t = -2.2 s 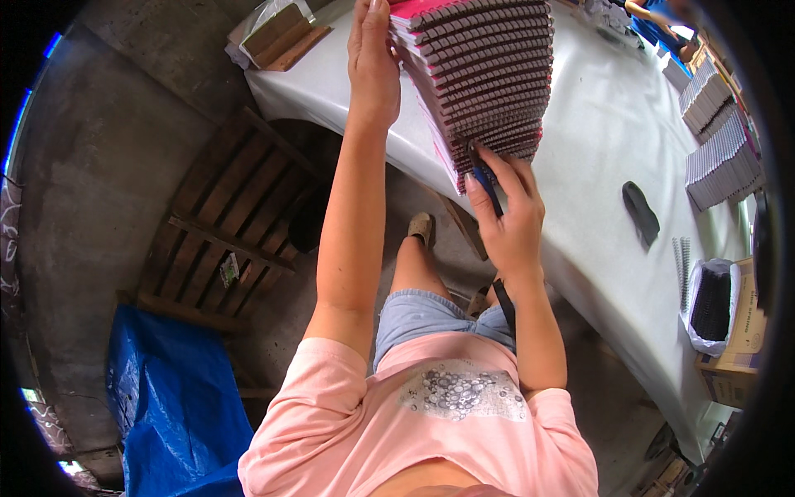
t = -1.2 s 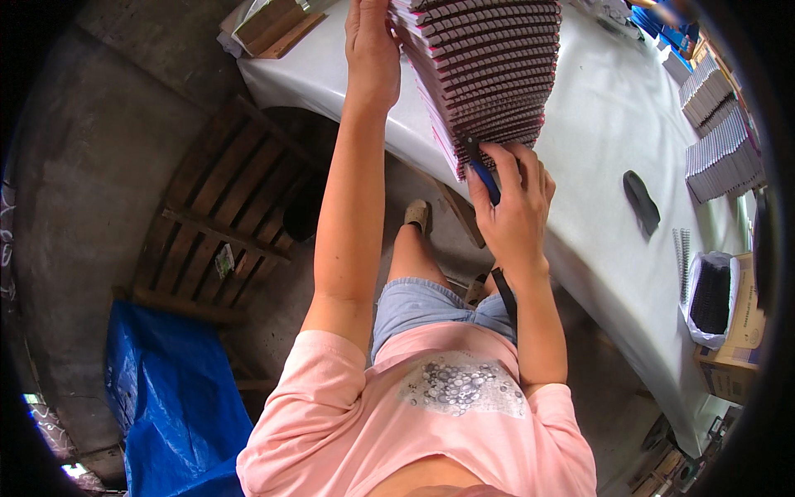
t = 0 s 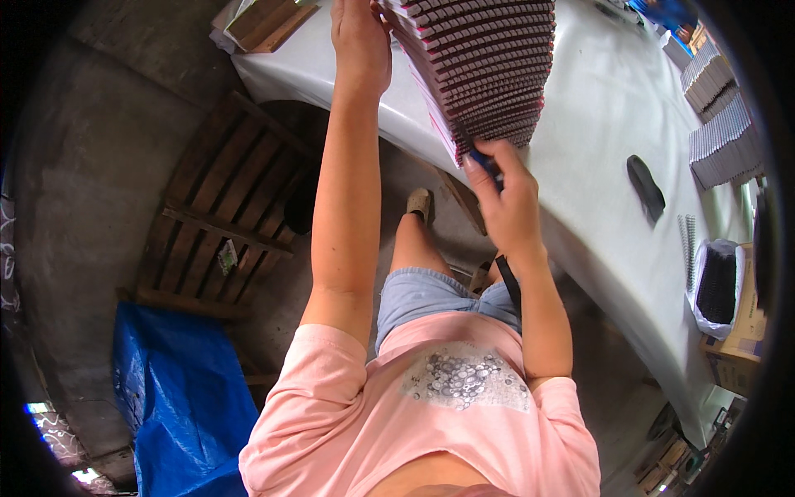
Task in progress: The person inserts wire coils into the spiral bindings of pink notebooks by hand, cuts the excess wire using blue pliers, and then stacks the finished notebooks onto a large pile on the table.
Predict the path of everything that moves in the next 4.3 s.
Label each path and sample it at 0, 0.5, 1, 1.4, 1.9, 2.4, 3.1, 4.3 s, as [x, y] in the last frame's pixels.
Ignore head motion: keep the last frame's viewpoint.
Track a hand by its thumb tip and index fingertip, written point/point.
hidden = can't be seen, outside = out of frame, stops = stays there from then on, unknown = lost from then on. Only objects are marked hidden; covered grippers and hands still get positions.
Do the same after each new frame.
stack of pink spiral notebooks: [475, 62] [475, 61] [476, 64] [479, 64] [480, 70] [478, 71] [475, 73] [472, 80]
blue-handled pliers: [484, 166] [484, 169] [489, 173] [483, 170] [475, 186] [485, 176] [478, 170] [468, 192]
right hand: [470, 163]/[476, 143] [474, 167]/[484, 141] [474, 170]/[482, 147] [470, 172]/[476, 143] [472, 169]/[469, 158] [475, 176]/[483, 149] [468, 177]/[466, 157] [470, 175]/[463, 163]

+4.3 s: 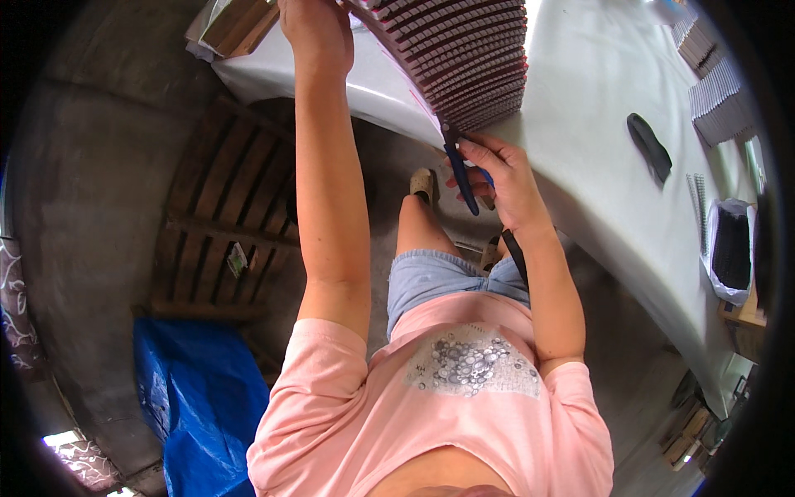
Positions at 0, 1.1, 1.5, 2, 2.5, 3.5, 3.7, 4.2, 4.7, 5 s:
stack of pink spiral notebooks: [450, 47] [458, 48] [461, 52] [462, 48] [462, 51] [464, 56] stops
right hand: [463, 148]/[455, 137] [467, 163]/[473, 133] [466, 156]/[460, 142] [466, 164]/[471, 137] [465, 166]/[472, 142] [466, 166]/[465, 142] [467, 163]/[464, 148] [470, 171]/[472, 142] [464, 170]/[461, 155] [474, 176]/[478, 149]

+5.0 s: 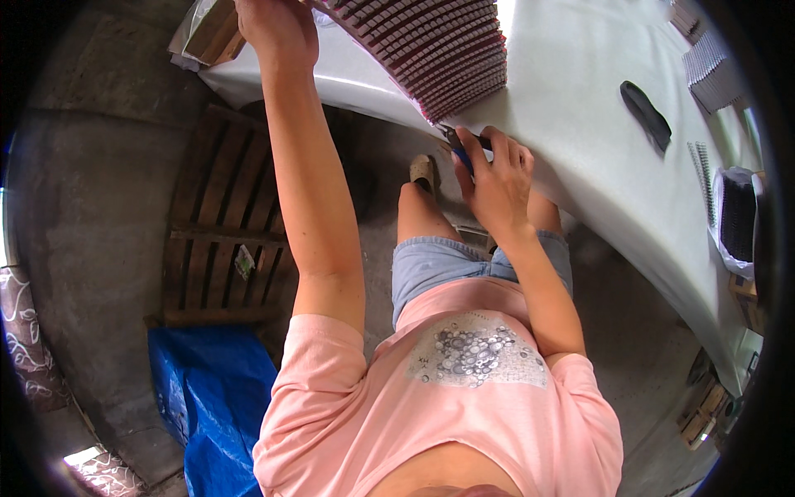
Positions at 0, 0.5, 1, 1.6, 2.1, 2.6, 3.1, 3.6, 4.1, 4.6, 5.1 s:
stack of pink spiral notebooks: [426, 37] [425, 39] [424, 42] [426, 41] [427, 39] outside [441, 1] [443, 13] [410, 24] [475, 5] [509, 7]
blue-handled pliers: [461, 147] [456, 147] [462, 146] [460, 139] [464, 158] [616, 122] [631, 135] stops
right hand: [461, 159]/[462, 130] [451, 152]/[452, 135] [465, 158]/[464, 131] [461, 157]/[456, 128] [458, 148]/[452, 146] [603, 124]/[613, 107] [544, 128]/[540, 104] [507, 89]/[491, 83] [489, 28]/[459, 43] [504, 40]/[480, 33] [543, 37]/[515, 36]

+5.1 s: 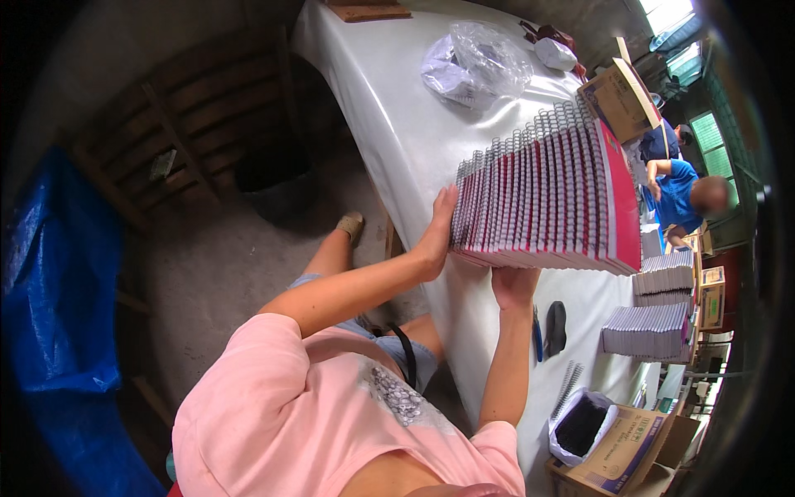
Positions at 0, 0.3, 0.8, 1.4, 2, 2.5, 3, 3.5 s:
stack of pink spiral notebooks: [540, 205] [540, 214] [541, 219] [539, 237] [533, 239] [524, 222] [536, 231] [538, 227]
left hand: [450, 192]/[451, 196] [434, 215]/[449, 212] [438, 237]/[440, 244] [480, 292]/[455, 284] [406, 246]/[429, 202] [408, 247]/[414, 234] [414, 285]/[418, 257] [504, 234]/[533, 162]
right hand: [540, 241]/[522, 222] [544, 243]/[522, 222] [537, 247]/[518, 230] [560, 257]/[547, 231] [468, 311]/[495, 290] [455, 283]/[476, 269] [487, 288]/[489, 273] [618, 272]/[612, 228]

